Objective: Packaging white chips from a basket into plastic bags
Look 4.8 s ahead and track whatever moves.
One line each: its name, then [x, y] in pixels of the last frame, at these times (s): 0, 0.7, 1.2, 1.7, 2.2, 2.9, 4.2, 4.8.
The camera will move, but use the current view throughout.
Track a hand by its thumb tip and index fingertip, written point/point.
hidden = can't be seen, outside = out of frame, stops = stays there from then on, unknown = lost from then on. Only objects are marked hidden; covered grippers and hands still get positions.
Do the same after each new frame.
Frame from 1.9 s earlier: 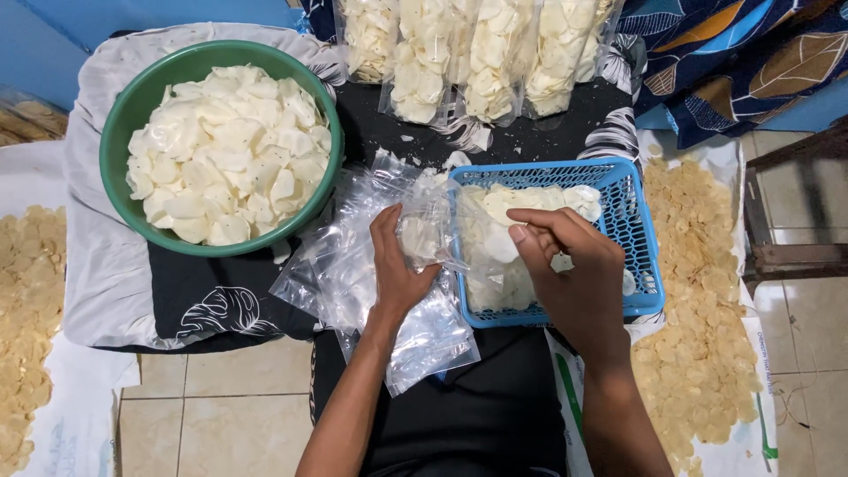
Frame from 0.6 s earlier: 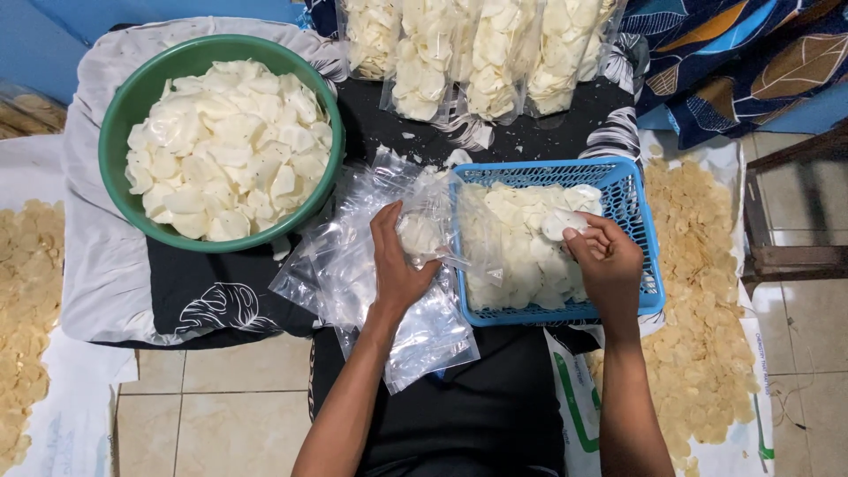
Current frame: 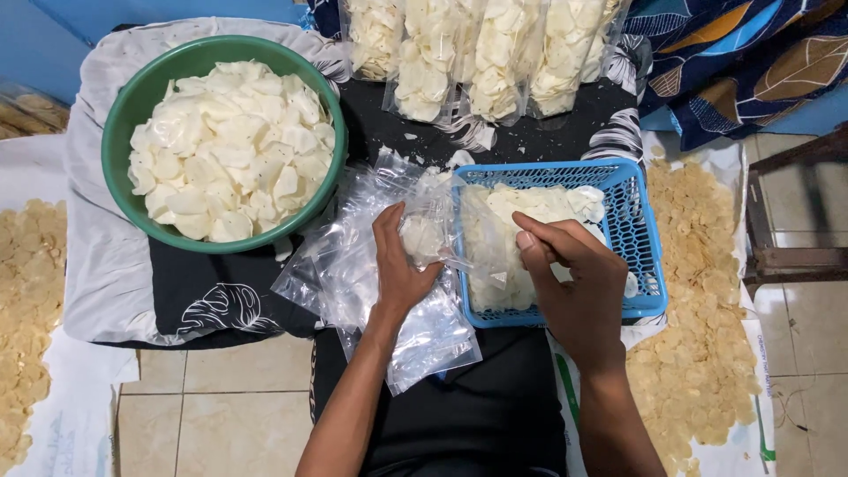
white chip: hidden hidden [549, 228] [571, 229] hidden hidden hidden hidden
right hand: [527, 231]/[517, 209] [503, 298]/[544, 230] [539, 229]/[541, 221] [565, 231]/[552, 205] [536, 261]/[522, 204] [548, 229]/[554, 217] [562, 214]/[551, 192] [543, 239]/[533, 235]

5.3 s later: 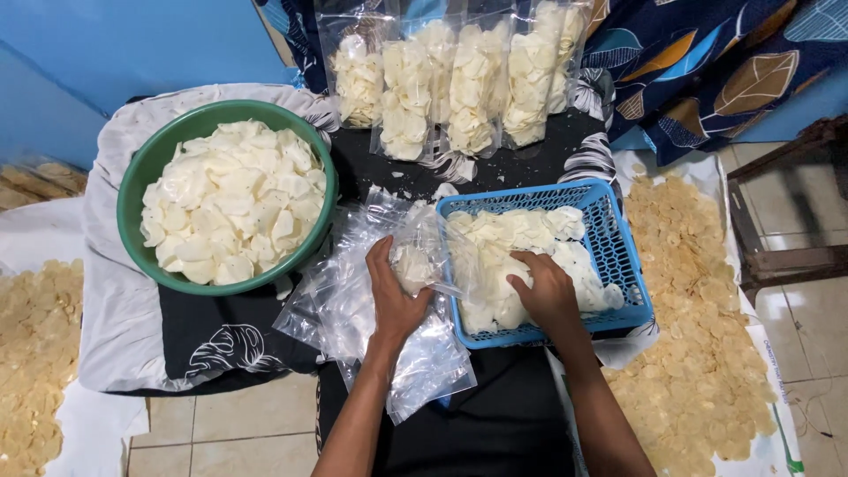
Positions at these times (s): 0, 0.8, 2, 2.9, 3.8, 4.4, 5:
white chip: hidden hidden hidden [506, 240] [534, 253] [511, 245] hidden
right hand: [510, 276]/[512, 256] [541, 246]/[540, 243] [453, 245]/[487, 248] [505, 250]/[514, 237] [527, 249]/[527, 245] [526, 239]/[525, 226] [467, 232]/[453, 219]

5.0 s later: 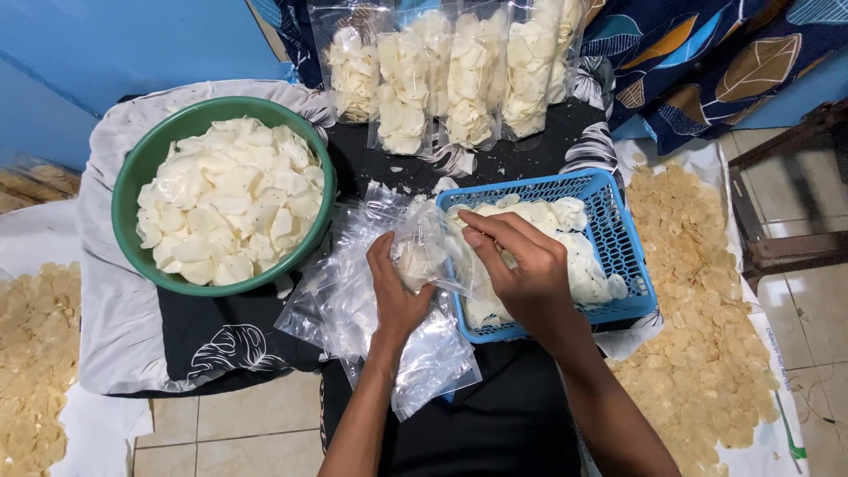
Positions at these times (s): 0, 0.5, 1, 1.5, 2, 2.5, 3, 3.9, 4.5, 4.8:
small bunch of white chips: hidden hidden hidden hidden hidden hidden hidden [487, 258] [521, 240] [517, 236]
right hand: [468, 227]/[455, 214] [513, 291]/[516, 259] [506, 285]/[509, 253] [507, 284]/[502, 258] [509, 284]/[511, 268] [507, 278]/[503, 267] [515, 267]/[506, 255] [484, 263]/[473, 245] [509, 239]/[520, 250] [522, 229]/[531, 237]

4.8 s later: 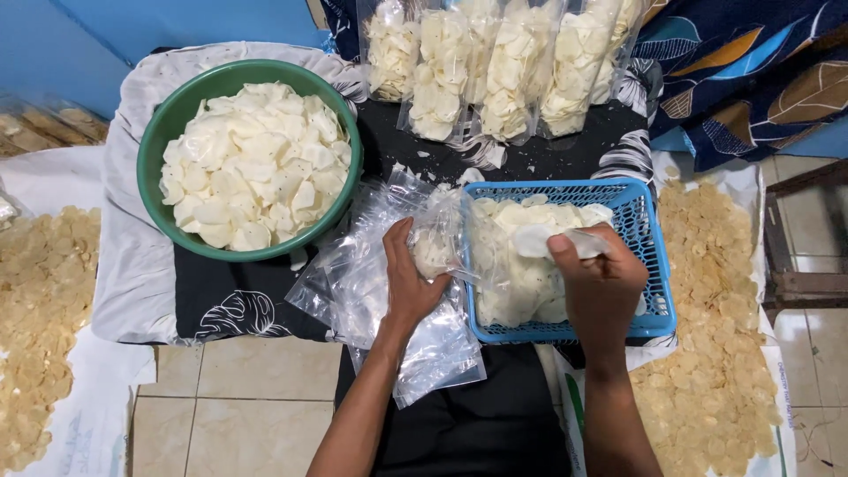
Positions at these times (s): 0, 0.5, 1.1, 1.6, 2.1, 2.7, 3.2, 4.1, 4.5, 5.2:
clear plastic bag partly filled with chips: [452, 244] [446, 243] [454, 244] [455, 246] [455, 246] [453, 246] [453, 244] [447, 245] [434, 231] [446, 249]
right hand: [556, 235]/[564, 245] [505, 232]/[506, 220] [525, 253]/[521, 251] [544, 227]/[538, 211] [523, 243]/[529, 208] [546, 220]/[553, 190] [525, 236]/[529, 212] [484, 260]/[481, 263] [534, 274]/[537, 230] [537, 278]/[547, 256]

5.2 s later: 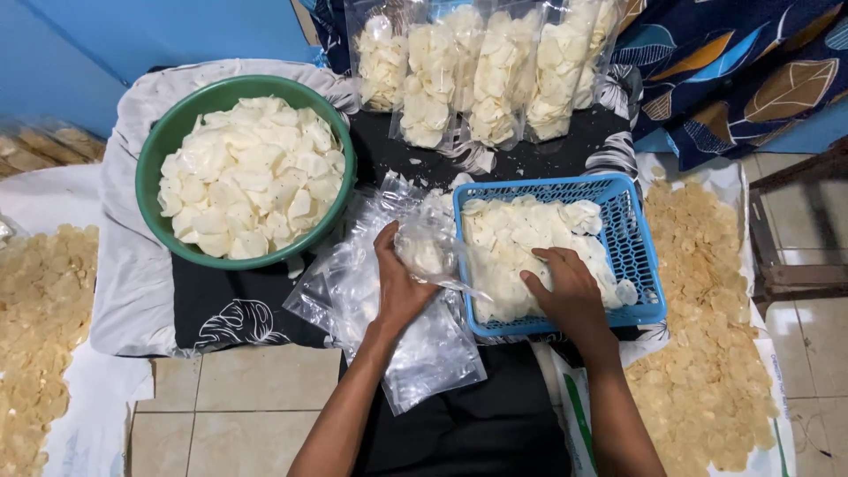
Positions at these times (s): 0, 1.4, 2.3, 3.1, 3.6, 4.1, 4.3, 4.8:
right hand: [524, 274]/[533, 252] [516, 271]/[523, 239] [518, 281]/[521, 267] [516, 277]/[519, 266] [494, 238]/[492, 236] [518, 228]/[512, 228] [520, 220]/[519, 218] [513, 228]/[511, 227]

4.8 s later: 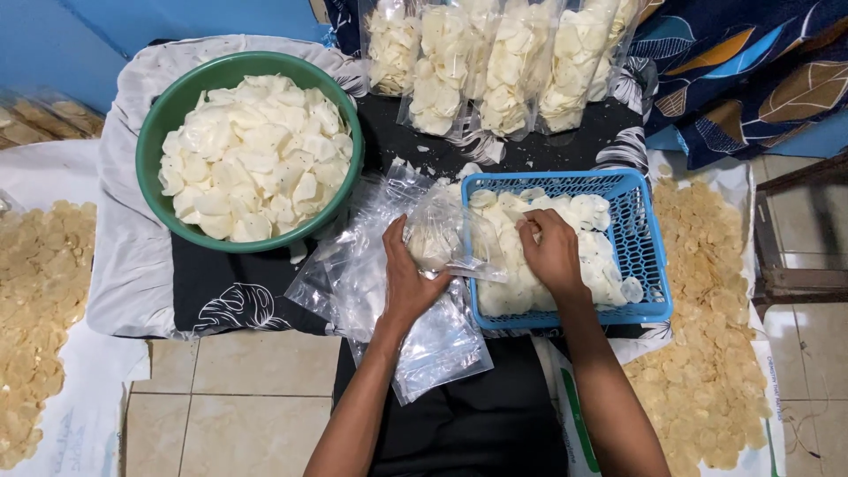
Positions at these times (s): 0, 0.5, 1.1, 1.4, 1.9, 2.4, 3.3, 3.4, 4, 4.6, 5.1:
clear plastic bag partly filled with chips: [449, 238] [448, 238] [450, 238] [450, 235] [450, 237] [451, 238] [451, 241] [453, 240] [454, 240] [469, 238] [467, 241]
white chip: hidden hidden hidden [537, 215] [513, 233] [482, 246] hidden hidden hidden hidden hidden
left hand: [449, 270]/[407, 216] [450, 270]/[407, 216] [452, 270]/[408, 216] [449, 268]/[407, 214] [452, 269]/[408, 216] [451, 268]/[410, 215] [449, 271]/[409, 217] [449, 271]/[409, 217] [451, 273]/[410, 216] [463, 273]/[432, 217] [461, 278]/[427, 224]
right hand: [524, 224]/[521, 222] [533, 229]/[521, 224] [511, 230]/[509, 229] [529, 213]/[526, 218] [505, 246]/[513, 242] [498, 235]/[500, 234] [510, 242]/[506, 233] [512, 235]/[509, 227] [527, 226]/[526, 218] [546, 235]/[540, 226] [530, 248]/[534, 242]

